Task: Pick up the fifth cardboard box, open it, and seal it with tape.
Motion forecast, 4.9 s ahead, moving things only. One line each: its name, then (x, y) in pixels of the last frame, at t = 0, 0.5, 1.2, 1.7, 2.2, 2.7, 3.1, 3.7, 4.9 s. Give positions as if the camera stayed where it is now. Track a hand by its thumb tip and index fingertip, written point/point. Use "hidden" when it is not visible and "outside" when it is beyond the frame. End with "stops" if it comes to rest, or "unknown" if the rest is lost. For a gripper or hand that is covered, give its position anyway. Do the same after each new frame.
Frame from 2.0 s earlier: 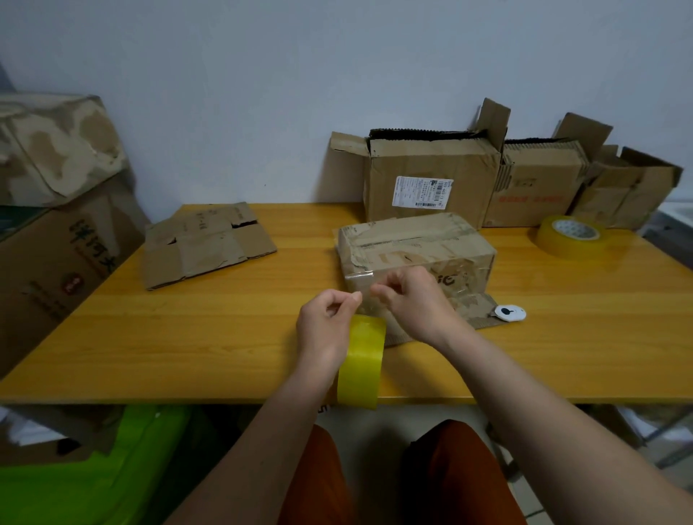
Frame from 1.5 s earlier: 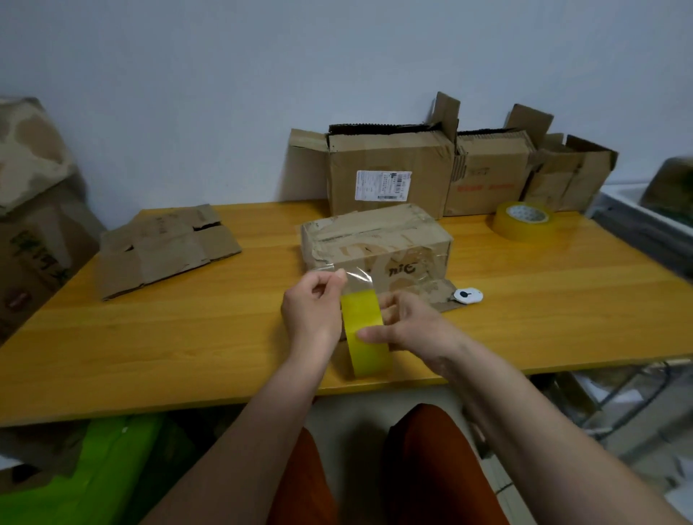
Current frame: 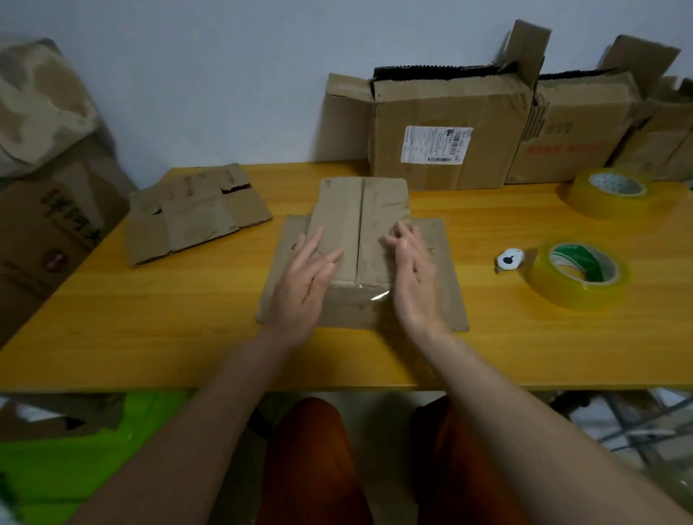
cardboard box marked 4: (361, 249) (348, 244) (337, 240) (333, 238) (337, 237) (345, 240) (347, 240) (341, 244) (329, 188)
left hand: (334, 263)/(341, 246) (354, 306)/(324, 251) (315, 286)/(322, 263) (321, 273)/(325, 255) (346, 236)/(329, 222) (324, 246)/(282, 228) (412, 284)/(358, 225) (377, 282)/(357, 251) (246, 188)/(208, 175)
right hand: (396, 239)/(380, 233) (363, 299)/(368, 244) (342, 272)/(348, 237) (340, 271)/(347, 236) (388, 244)/(396, 222) (414, 243)/(407, 233) (412, 275)/(429, 257) (393, 259)/(395, 238) (446, 186)/(439, 182)

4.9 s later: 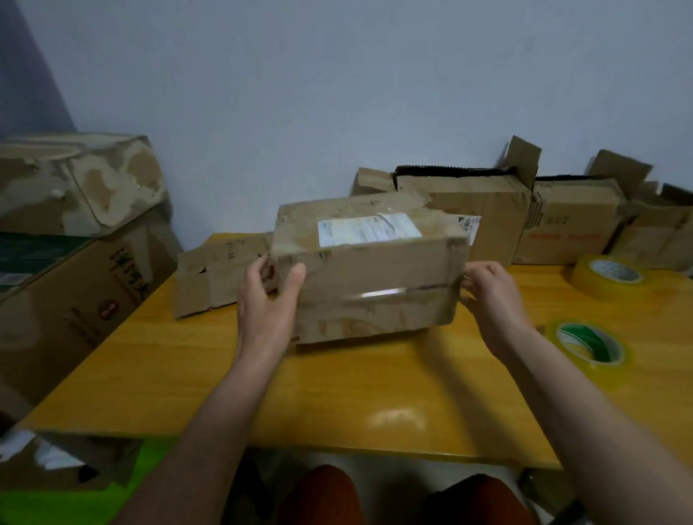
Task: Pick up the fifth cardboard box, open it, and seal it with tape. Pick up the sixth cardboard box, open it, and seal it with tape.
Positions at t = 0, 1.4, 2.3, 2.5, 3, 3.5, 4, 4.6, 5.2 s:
cardboard box marked 4: (370, 271) (333, 221) (325, 222) stops
small cardboard box with Chinese writing: (217, 275) (217, 275) (203, 293) (222, 308) (338, 307) (405, 322) (405, 300) (406, 313) (396, 316)
left hand: (301, 264)/(268, 250) (294, 239)/(264, 233) (219, 325)/(222, 297) (278, 344)/(258, 334) (351, 229)/(298, 236) (390, 236)/(381, 211) (347, 238)/(344, 226) (372, 293)/(359, 278) (344, 265)/(306, 232)
right hand: (460, 268)/(454, 264) (380, 252)/(390, 238) (272, 270)/(281, 282) (292, 289)/(283, 284) (405, 286)/(379, 256) (451, 232)/(432, 251) (494, 228)/(490, 234) (478, 265)/(463, 255) (466, 267)/(465, 262)

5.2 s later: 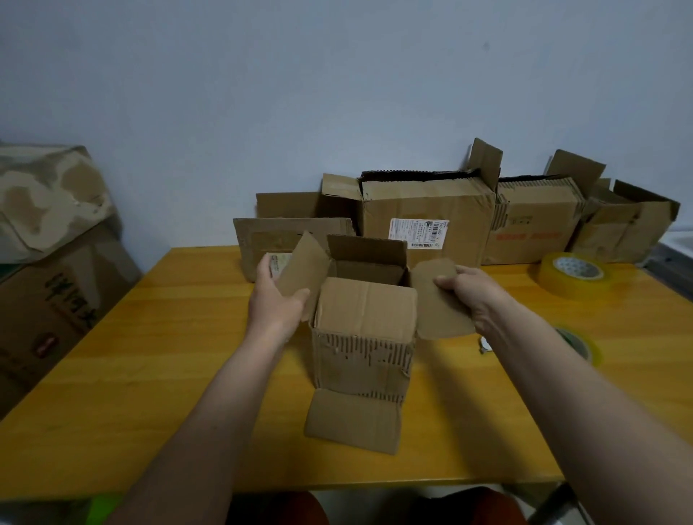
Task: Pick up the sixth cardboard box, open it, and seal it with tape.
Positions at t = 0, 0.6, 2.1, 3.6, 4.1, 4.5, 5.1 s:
yellow tape roll with green core: (576, 347) (576, 347) (576, 347) (576, 347) (576, 347) (564, 353) (520, 281)
small cardboard box with Chinese writing: (365, 336) (385, 344) (399, 351) (395, 359) (397, 350) (401, 341) (404, 353)
left hand: (307, 283)/(264, 250) (364, 315)/(353, 310) (431, 352)/(390, 297) (420, 400)/(404, 313) (442, 394)/(428, 309) (481, 362)/(433, 298) (456, 311)/(420, 251)
right hand: (434, 277)/(433, 272) (442, 278)/(451, 274) (480, 283)/(472, 283) (426, 299)/(416, 289) (450, 283)/(436, 290) (535, 367)/(544, 363) (463, 310)/(467, 298)

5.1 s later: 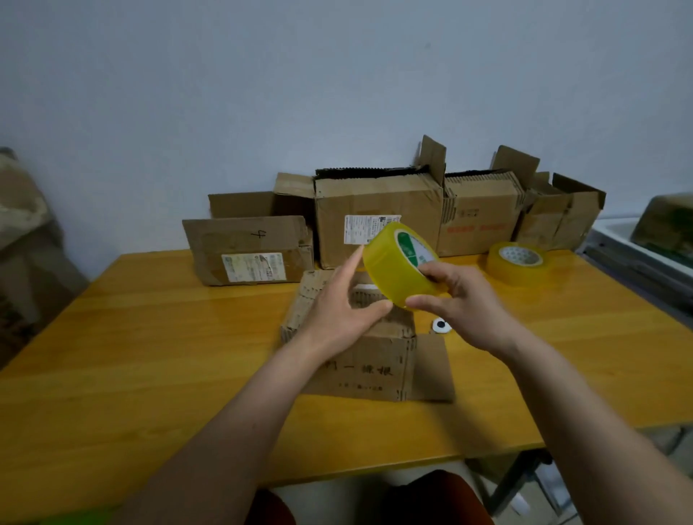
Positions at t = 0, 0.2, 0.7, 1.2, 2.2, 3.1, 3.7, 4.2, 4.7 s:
yellow tape roll with green core: (403, 265) (390, 273) (371, 280) (371, 284) (363, 289) (364, 265) (338, 266) (343, 261) (353, 263)
left hand: (395, 301)/(362, 245) (375, 286)/(358, 247) (343, 276)/(346, 262) (336, 275)/(347, 257) (323, 276)/(326, 280) (332, 285)/(335, 278) (289, 270)/(290, 272) (293, 262)/(289, 264) (278, 271)/(272, 271)
right hand: (400, 300)/(402, 288) (390, 305)/(389, 291) (389, 312)/(383, 277) (390, 314)/(383, 277) (387, 335)/(387, 290) (397, 274)/(422, 223) (385, 272)/(387, 240) (397, 281)/(395, 243) (403, 277)/(406, 242)

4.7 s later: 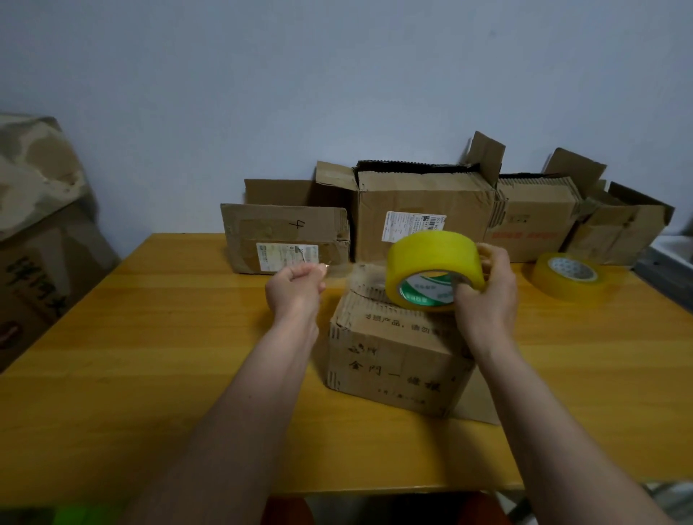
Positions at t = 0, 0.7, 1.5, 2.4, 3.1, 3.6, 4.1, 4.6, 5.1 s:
yellow tape roll with green core: (434, 271) (427, 276) (506, 286) (426, 384) (414, 360) (424, 378) (416, 378) stops
small cardboard box with Chinese writing: (401, 346) (401, 346) (415, 350) (413, 313) (412, 301) (412, 307) (412, 308) (411, 304) (411, 301)
small white box cutter: hidden hidden hidden (490, 410) (490, 410) (490, 410) (479, 399) (453, 324) (439, 318)
left hand: (324, 267)/(318, 266) (335, 319)/(316, 333) (412, 364)/(374, 274) (384, 341)/(439, 300) (414, 295)/(420, 279) (424, 316)/(418, 276) (421, 325)/(414, 273) (420, 321)/(345, 253) (410, 330)/(404, 329)
right hand: (461, 285)/(469, 247) (445, 282)/(452, 268) (535, 280)/(507, 236) (469, 382)/(450, 366) (431, 326)/(411, 342) (423, 351)/(418, 381) (481, 399)/(467, 394) (452, 326)/(454, 323) (437, 322)/(440, 316)

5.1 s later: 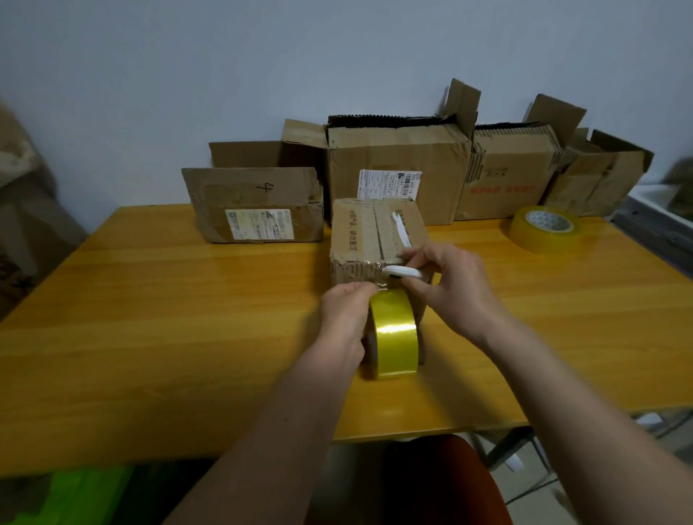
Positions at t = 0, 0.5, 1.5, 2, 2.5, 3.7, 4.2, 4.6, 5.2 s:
yellow tape roll with green core: (392, 332) (390, 332) (370, 337) (362, 342) (373, 349) (402, 356) (509, 312) (570, 325) hidden
small cardboard box with Chinese writing: (378, 258) (378, 258) (384, 260) (384, 256) (388, 257) (388, 257) (390, 265) stops
small white box cutter: (403, 272) (435, 279) (456, 324) stops
left hand: (379, 288)/(375, 287) (374, 287)/(370, 284) (388, 292)/(384, 288) (364, 290)/(369, 291) (371, 311)/(370, 300) (394, 307)/(394, 310) (368, 270)/(350, 223) (387, 293)/(386, 237) (393, 299)/(392, 249)
right hand: (404, 277)/(406, 271) (432, 280)/(431, 275) (383, 265)/(375, 244) (380, 269)/(379, 222) (378, 298)/(388, 307) (402, 315)/(405, 316) (491, 279)/(496, 286) (473, 283)/(472, 272) (380, 222)/(378, 228)

